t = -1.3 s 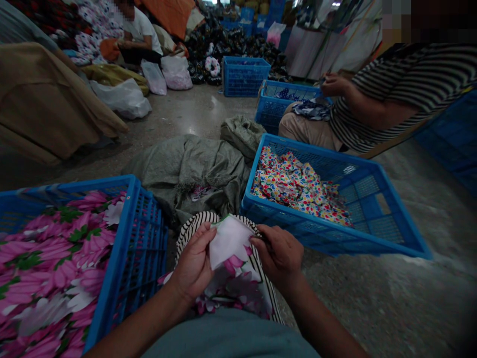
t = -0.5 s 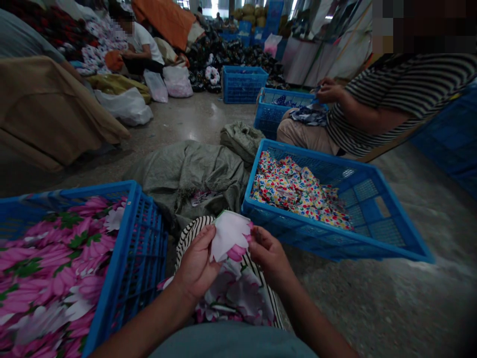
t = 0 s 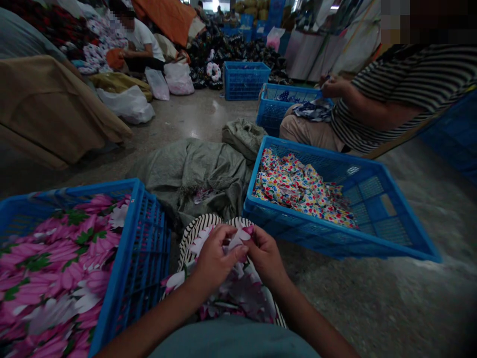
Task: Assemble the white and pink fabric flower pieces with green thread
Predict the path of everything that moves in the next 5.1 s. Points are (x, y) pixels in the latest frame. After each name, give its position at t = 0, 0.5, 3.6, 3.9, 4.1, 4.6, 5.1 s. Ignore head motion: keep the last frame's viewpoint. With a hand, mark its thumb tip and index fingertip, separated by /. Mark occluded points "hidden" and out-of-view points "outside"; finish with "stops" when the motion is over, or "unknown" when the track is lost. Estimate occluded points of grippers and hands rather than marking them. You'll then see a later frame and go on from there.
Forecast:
white and pink fabric flower piece: hidden hidden hidden (160, 240) (170, 227) (243, 281) (233, 301)
right hand: (242, 237)/(244, 238) (251, 231)/(251, 237) unknown

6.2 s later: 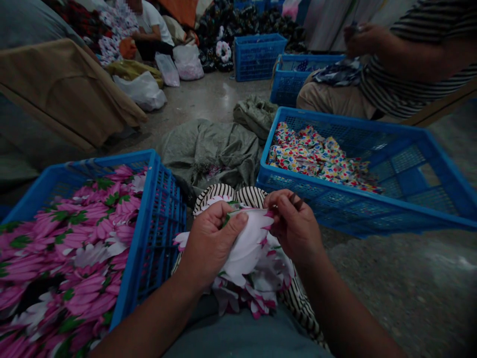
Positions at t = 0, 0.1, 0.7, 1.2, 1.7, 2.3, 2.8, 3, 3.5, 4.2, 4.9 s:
white and pink fabric flower piece: (246, 242) (245, 242) (230, 216) (225, 211) (228, 216) (230, 213) (238, 208) (240, 206) (242, 208) (234, 204) (243, 228)
small thread snips: hidden hidden (251, 231) (260, 228) hidden hidden hidden (272, 203) hidden hidden hidden
left hand: (247, 215)/(237, 226) (249, 217)/(237, 228) (211, 211)/(219, 215) (207, 209)/(215, 212) (214, 206)/(210, 204) (218, 201)/(208, 199) (227, 201)/(218, 201) (228, 198)/(220, 196) (241, 205)/(241, 218) (219, 192)/(222, 193) (225, 197)/(246, 210)
right hand: (276, 197)/(270, 204) (268, 205)/(261, 207) (256, 231)/(250, 228) (262, 224)/(258, 224) (262, 202)/(255, 207) (257, 211)/(257, 201) (250, 206)/(250, 211) (254, 202)/(256, 211) (254, 201)/(254, 212) (257, 196)/(257, 207) (252, 206)/(260, 226)

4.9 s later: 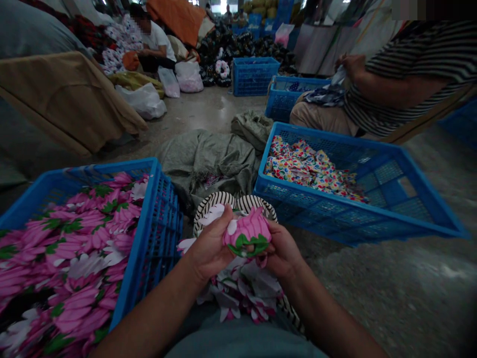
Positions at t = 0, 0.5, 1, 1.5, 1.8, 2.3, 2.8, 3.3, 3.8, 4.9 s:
white and pink fabric flower piece: (247, 234) (214, 254) hidden hidden hidden hidden hidden hidden hidden hidden
white and pink fabric flower piece: hidden hidden hidden (274, 246) (248, 234) (262, 207) (244, 190) (234, 197) (231, 205) (236, 207)
left hand: (232, 205)/(251, 216) (186, 216)/(205, 229) unknown
right hand: (255, 213)/(262, 232) (232, 229)/(235, 239) (269, 236)/(269, 234) (282, 226)/(286, 236) (258, 217)/(263, 229) (276, 193)/(274, 204) (256, 180)/(259, 193) (246, 176)/(244, 177) (251, 168)/(258, 177) (252, 182)/(244, 198)

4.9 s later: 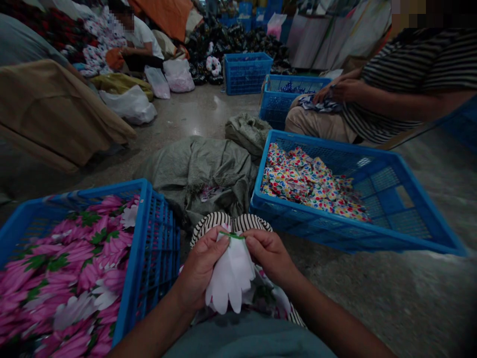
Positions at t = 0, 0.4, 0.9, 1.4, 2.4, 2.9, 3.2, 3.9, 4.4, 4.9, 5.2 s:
left hand: (232, 236)/(230, 239) (232, 238)/(230, 240) (225, 232)/(223, 234) (230, 240)/(226, 241) (238, 252)/(237, 259) (236, 243)/(238, 242) (234, 241)/(235, 246) (233, 237)/(235, 258) (235, 239)/(232, 263) (235, 239)/(237, 260) (236, 240)/(237, 260)
right hand: (248, 235)/(240, 249) (256, 236)/(242, 236) (257, 242)/(244, 245) (245, 237)/(246, 254) (250, 251)/(265, 267) (257, 238)/(248, 232) (246, 253)/(240, 238) (243, 252)/(242, 243) (244, 253)/(239, 246) (245, 253)/(238, 247) (249, 247)/(242, 248)

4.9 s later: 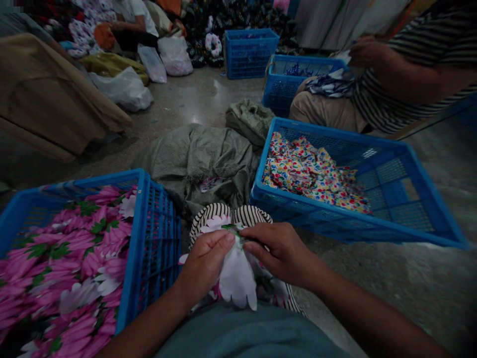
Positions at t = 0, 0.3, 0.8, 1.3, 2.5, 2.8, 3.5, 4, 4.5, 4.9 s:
white and pink fabric flower piece: (237, 268) (237, 270) (238, 273) (237, 266) (241, 270) (242, 269) (242, 244) (272, 217) (280, 215) (258, 235)
small thread snips: (245, 238) (248, 241) (248, 243) (262, 236) (246, 234) hidden hidden hidden hidden hidden
left hand: (235, 234)/(237, 254) (236, 235)/(237, 255) (238, 237)/(238, 253) (235, 228)/(237, 237) (238, 229)/(238, 234) (240, 230)/(243, 235) (241, 230)/(244, 224) (235, 236)/(233, 238) (241, 228)/(239, 231) (255, 221)/(256, 221)
right hand: (246, 248)/(238, 241) (250, 241)/(243, 242) (244, 247)/(241, 246) (256, 244)/(249, 235) (248, 245)/(238, 233) (260, 228)/(246, 227) (253, 225)/(250, 226) (276, 216)/(273, 222) (282, 215)/(280, 217) (272, 240)/(270, 237)

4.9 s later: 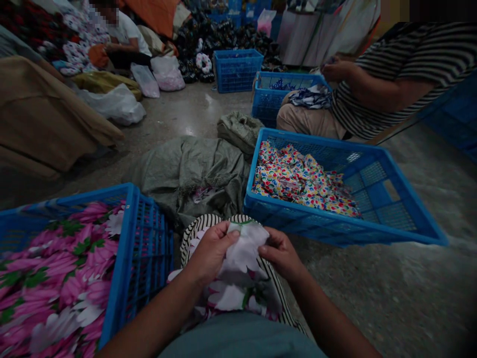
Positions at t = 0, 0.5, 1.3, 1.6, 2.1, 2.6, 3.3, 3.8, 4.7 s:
white and pink fabric flower piece: (245, 246) (223, 238) (228, 256) (230, 267) (230, 283) (234, 278) (235, 279) (232, 269) (233, 266)
small thread snips: hidden hidden hidden (244, 241) (243, 250) (247, 249) (246, 250) (247, 257) (255, 244)
left hand: (241, 231)/(243, 231) (234, 237)/(236, 234) (226, 236)/(229, 235) (228, 238)/(230, 243) (235, 248)/(237, 256) (238, 253)/(241, 259) (242, 253)/(250, 256) (233, 259)/(237, 264) (236, 256)/(233, 269)
right hand: (259, 249)/(257, 246) (239, 256)/(234, 253) (246, 244)/(244, 235) (240, 250)/(236, 242) (244, 258)/(236, 251) (252, 251)/(241, 251) (249, 257)/(239, 246) (248, 269)/(240, 256) (252, 250)/(244, 240)

